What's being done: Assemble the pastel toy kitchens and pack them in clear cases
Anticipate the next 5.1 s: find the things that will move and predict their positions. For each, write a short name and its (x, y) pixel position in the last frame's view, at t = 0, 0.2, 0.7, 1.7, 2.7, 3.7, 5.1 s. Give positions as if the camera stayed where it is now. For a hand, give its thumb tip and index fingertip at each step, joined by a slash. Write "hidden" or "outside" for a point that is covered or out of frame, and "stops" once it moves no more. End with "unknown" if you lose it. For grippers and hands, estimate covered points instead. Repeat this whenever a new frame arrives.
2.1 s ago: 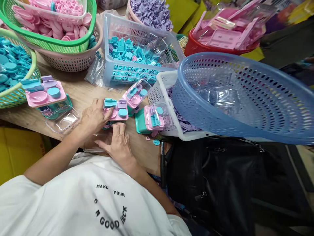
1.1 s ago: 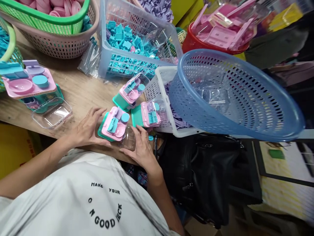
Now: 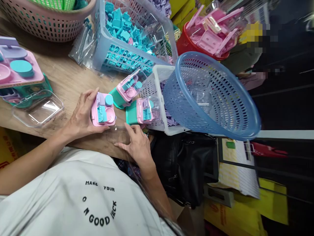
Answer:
pink and teal toy kitchen: (104, 110) (102, 109) (114, 117) (122, 125) (120, 127) stops
clear plastic cover: (119, 136) (118, 133) (131, 134) (115, 121) (116, 123) (116, 123) (120, 124)
left hand: (109, 128)/(101, 89) (108, 125)/(97, 86) (114, 133)/(102, 94) (117, 133)/(106, 103) (116, 135)/(110, 107) (115, 135)/(109, 110) (117, 138)/(110, 108)
right hand: (119, 144)/(125, 124) (118, 151)/(121, 121) (119, 152)/(131, 109) (110, 134)/(102, 100) (112, 136)/(98, 104) (110, 137)/(93, 106) (109, 136)/(99, 105)

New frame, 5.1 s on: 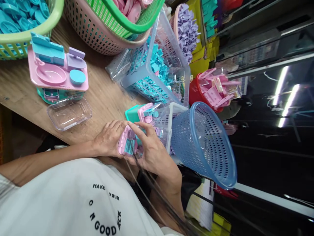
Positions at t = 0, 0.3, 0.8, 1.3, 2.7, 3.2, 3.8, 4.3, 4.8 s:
pink and teal toy kitchen: (128, 142) (128, 141) (122, 100) (127, 99) stops
clear plastic cover: (134, 143) (133, 142) (131, 98) (138, 96) stops
pink and teal toy kitchen: (58, 72) (58, 72) (57, 82) (85, 101) (114, 130) (112, 133) stops
clear plastic cover: (70, 113) (70, 113) (70, 113) (107, 131) (123, 131) (121, 134) stops
left hand: (128, 155)/(130, 126) (128, 154)/(132, 122) (71, 107)/(51, 72) (63, 109)/(53, 94) (119, 150)/(112, 107) (119, 144)/(115, 116) stops
right hand: (125, 154)/(127, 124) (121, 151)/(134, 130) (114, 109)/(117, 97) (123, 132)/(115, 130) (111, 143)/(116, 108) (112, 145)/(117, 111) (113, 143)/(112, 110) (111, 145)/(110, 111) (112, 143)/(104, 113)

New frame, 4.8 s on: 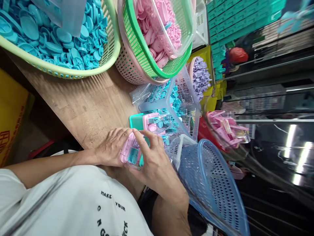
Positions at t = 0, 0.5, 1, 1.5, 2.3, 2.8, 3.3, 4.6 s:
pink and teal toy kitchen: (131, 150) (131, 150) (131, 150) (131, 151) (142, 150) (140, 152) (129, 156) (134, 156)
clear plastic cover: (137, 151) (137, 152) (136, 151) (137, 152) (145, 150) (137, 146) (143, 138) (131, 130)
left hand: (133, 163)/(136, 132) (133, 162)/(135, 133) (133, 164)/(136, 132) (133, 165)/(135, 133) (124, 158)/(139, 127) (122, 162)/(143, 129) (123, 164)/(135, 134) (126, 164)/(138, 141)
right hand: (130, 160)/(132, 131) (128, 161)/(135, 135) (131, 160)/(130, 133) (133, 159)/(129, 133) (132, 172)/(157, 132) (121, 160)/(160, 138) (162, 160)/(175, 124) (136, 168)/(133, 162)

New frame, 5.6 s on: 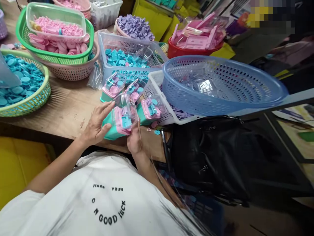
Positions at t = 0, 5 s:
pink and teal toy kitchen: (119, 123) (178, 229)
clear plastic cover: (126, 111) (175, 221)
left hand: (109, 127)/(113, 103) (175, 228)/(182, 217)

